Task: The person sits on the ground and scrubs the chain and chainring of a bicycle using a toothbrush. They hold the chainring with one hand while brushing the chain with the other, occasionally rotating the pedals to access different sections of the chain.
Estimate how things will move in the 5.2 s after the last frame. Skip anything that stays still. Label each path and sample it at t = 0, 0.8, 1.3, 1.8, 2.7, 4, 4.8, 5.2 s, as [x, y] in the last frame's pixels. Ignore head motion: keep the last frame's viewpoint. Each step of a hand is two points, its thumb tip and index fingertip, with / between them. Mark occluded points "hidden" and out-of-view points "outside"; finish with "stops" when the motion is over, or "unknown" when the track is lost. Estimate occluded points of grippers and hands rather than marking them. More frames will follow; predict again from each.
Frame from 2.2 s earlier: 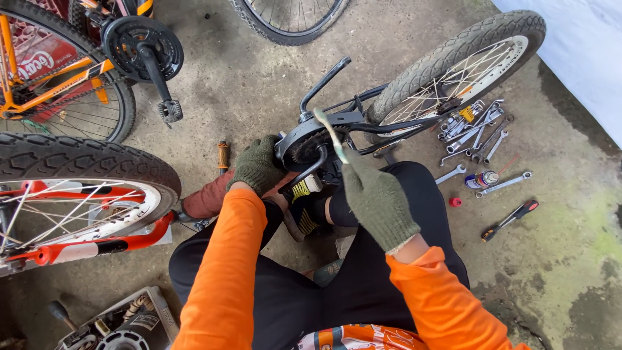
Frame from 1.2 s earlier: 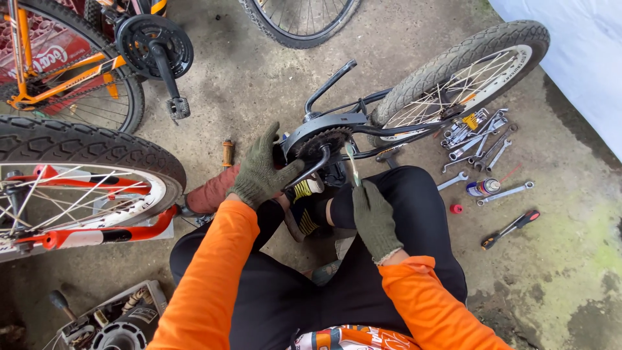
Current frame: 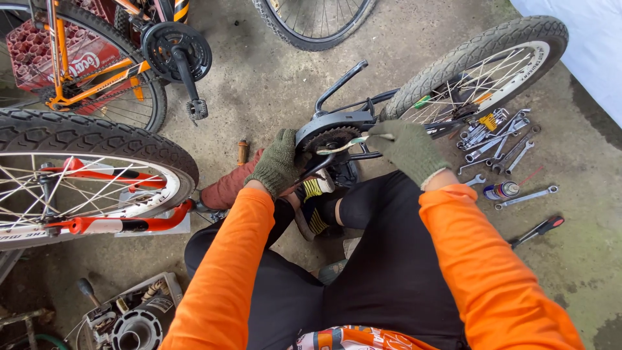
white and green toothbrush: [354, 142] [347, 144] [350, 141] [358, 145] [367, 169] [337, 186] [337, 200] [315, 199]
left hand: [311, 162]/[294, 128] [310, 154]/[295, 128] [303, 133]/[292, 127] [312, 151]/[299, 133] [313, 148]/[297, 127] [316, 153]/[301, 132] [283, 197]/[266, 180] [287, 200]/[285, 186]
right hand: [372, 142]/[372, 132] [351, 147]/[363, 140] [360, 140]/[372, 137] [376, 149]/[386, 135] [374, 185]/[382, 188] [335, 206]/[335, 202] [347, 223]/[342, 222] [324, 219]/[324, 210]

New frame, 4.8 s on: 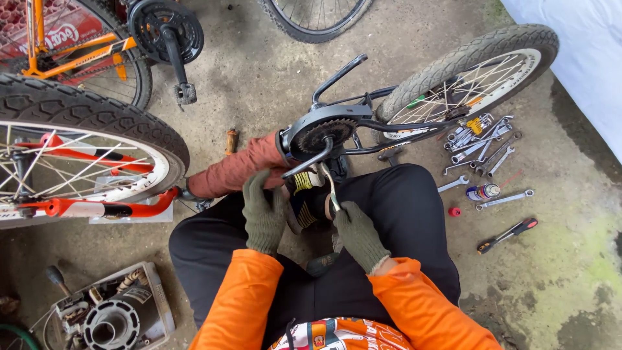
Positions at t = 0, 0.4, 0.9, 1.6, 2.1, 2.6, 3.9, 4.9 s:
white and green toothbrush: [332, 192] [311, 191] [300, 191] [302, 184] [303, 187] [305, 184] [303, 167] [290, 148]
black bicycle crankset (chainring and crank arms): [325, 135] [325, 137] [333, 133] [335, 132] [335, 131] [337, 135] [336, 129] [337, 128]
left hand: [280, 186]/[264, 168] [282, 190]/[281, 176] [283, 187]/[282, 172] [281, 187]/[281, 168] [281, 187]/[281, 167] [279, 186]/[284, 168] [296, 176]/[284, 158] [293, 173]/[288, 157]
right hand: [341, 215]/[336, 214] [319, 211]/[318, 202] [308, 212]/[307, 198] [310, 212]/[311, 197] [313, 213]/[315, 196] [312, 209]/[315, 194] [306, 175]/[334, 166] [279, 155]/[275, 146]

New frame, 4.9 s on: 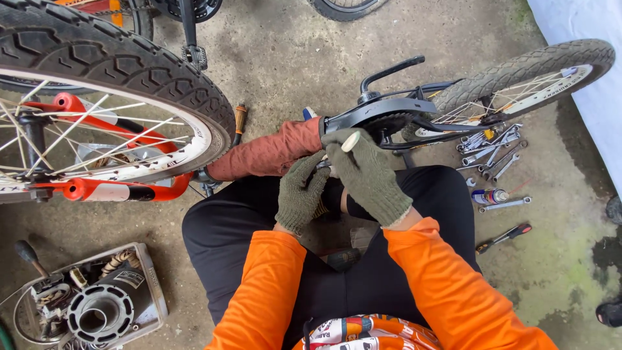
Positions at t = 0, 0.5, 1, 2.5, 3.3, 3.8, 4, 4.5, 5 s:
white and green toothbrush: [347, 146] [353, 138] [351, 148] [360, 154] [362, 143] [345, 141] [343, 141] [348, 141] [353, 136]
left hand: [331, 169]/[324, 151] [326, 169]/[316, 151] [325, 171]/[320, 156] [325, 172]/[322, 157] [324, 166]/[318, 154] [303, 168]/[308, 149] [302, 174]/[310, 150] [318, 171]/[318, 152] [302, 165]/[310, 144]
right hand: [333, 152]/[328, 141] [337, 144]/[336, 135] [333, 150]/[333, 144] [344, 153]/[338, 148] [348, 142]/[344, 146] [327, 147]/[324, 137] [326, 144]/[324, 142] [331, 145]/[329, 140] [335, 143]/[336, 131]

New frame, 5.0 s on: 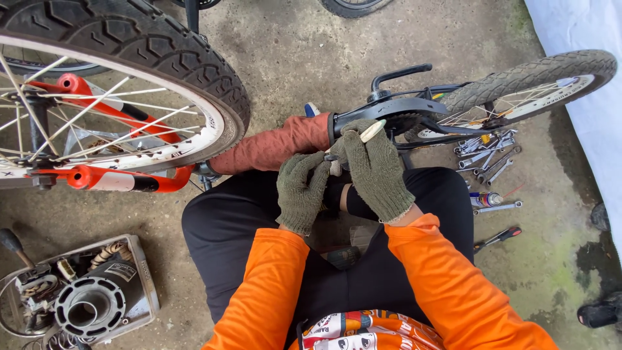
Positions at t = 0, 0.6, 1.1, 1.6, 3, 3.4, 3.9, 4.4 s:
white and green toothbrush: [365, 136] [371, 147] [367, 148] [363, 152] [375, 162] [377, 156] [365, 147] [377, 163]
left hand: [311, 163]/[319, 143] [331, 166]/[325, 152] [334, 170]/[328, 151] [329, 165]/[328, 151] [335, 167]/[330, 154] [333, 166]/[328, 152] [325, 166]/[321, 147] [332, 165]/[326, 151]
right hand: [347, 142]/[348, 130] [353, 148]/[351, 137] [348, 150]/[345, 142] [344, 153]/[341, 146] [358, 159]/[350, 159] [362, 154]/[356, 151] [349, 147]/[346, 140] [361, 161]/[353, 162]

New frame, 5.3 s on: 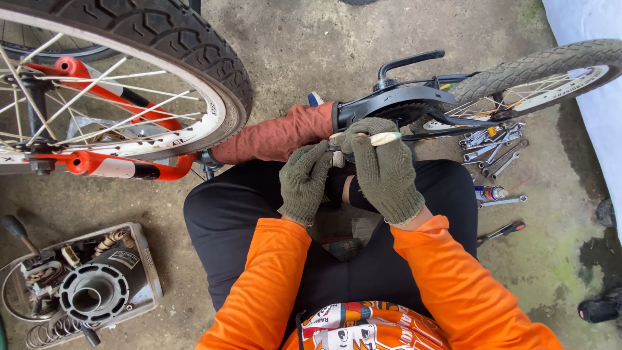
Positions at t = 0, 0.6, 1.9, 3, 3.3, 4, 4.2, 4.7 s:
white and green toothbrush: [374, 140] [366, 149] [364, 148] [365, 141] [367, 148] [369, 148] [364, 149] [360, 149]
left hand: [332, 159]/[328, 144] [332, 158]/[326, 143] [333, 160]/[326, 142] [324, 157]/[318, 134] [329, 159]/[325, 144] [329, 156]/[326, 145] [330, 155]/[328, 143] [325, 161]/[324, 148]
right hand: [356, 139]/[351, 139] [347, 147]/[340, 144] [345, 146]/[341, 143] [347, 139]/[339, 135] [346, 146]/[344, 141] [350, 145]/[343, 145] [346, 150]/[341, 143] [339, 153]/[337, 145]

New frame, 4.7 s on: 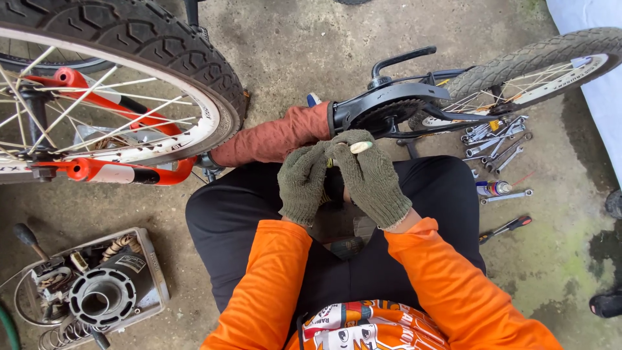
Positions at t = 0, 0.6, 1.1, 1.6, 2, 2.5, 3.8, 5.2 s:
white and green toothbrush: [357, 148] [357, 163] [356, 173] [344, 180] [346, 177] [340, 170] [351, 173] [418, 145]
black bicycle crankset (chainring and crank arms): [387, 116] [387, 117] [390, 116] [388, 116] [388, 115] [389, 116] [388, 119] [404, 111]
left hand: [324, 160]/[322, 148] [327, 159]/[325, 145] [330, 163]/[329, 147] [330, 157]/[326, 143] [331, 155]/[324, 145] [332, 155]/[323, 144] [331, 154]/[323, 141] [400, 122]/[415, 71]
right hand: [335, 152]/[333, 144] [341, 160]/[340, 153] [340, 173]/[337, 163] [339, 204]/[340, 183] [344, 203]/[353, 168] [348, 206]/[343, 180] [360, 216]/[354, 188] [404, 188]/[413, 153]

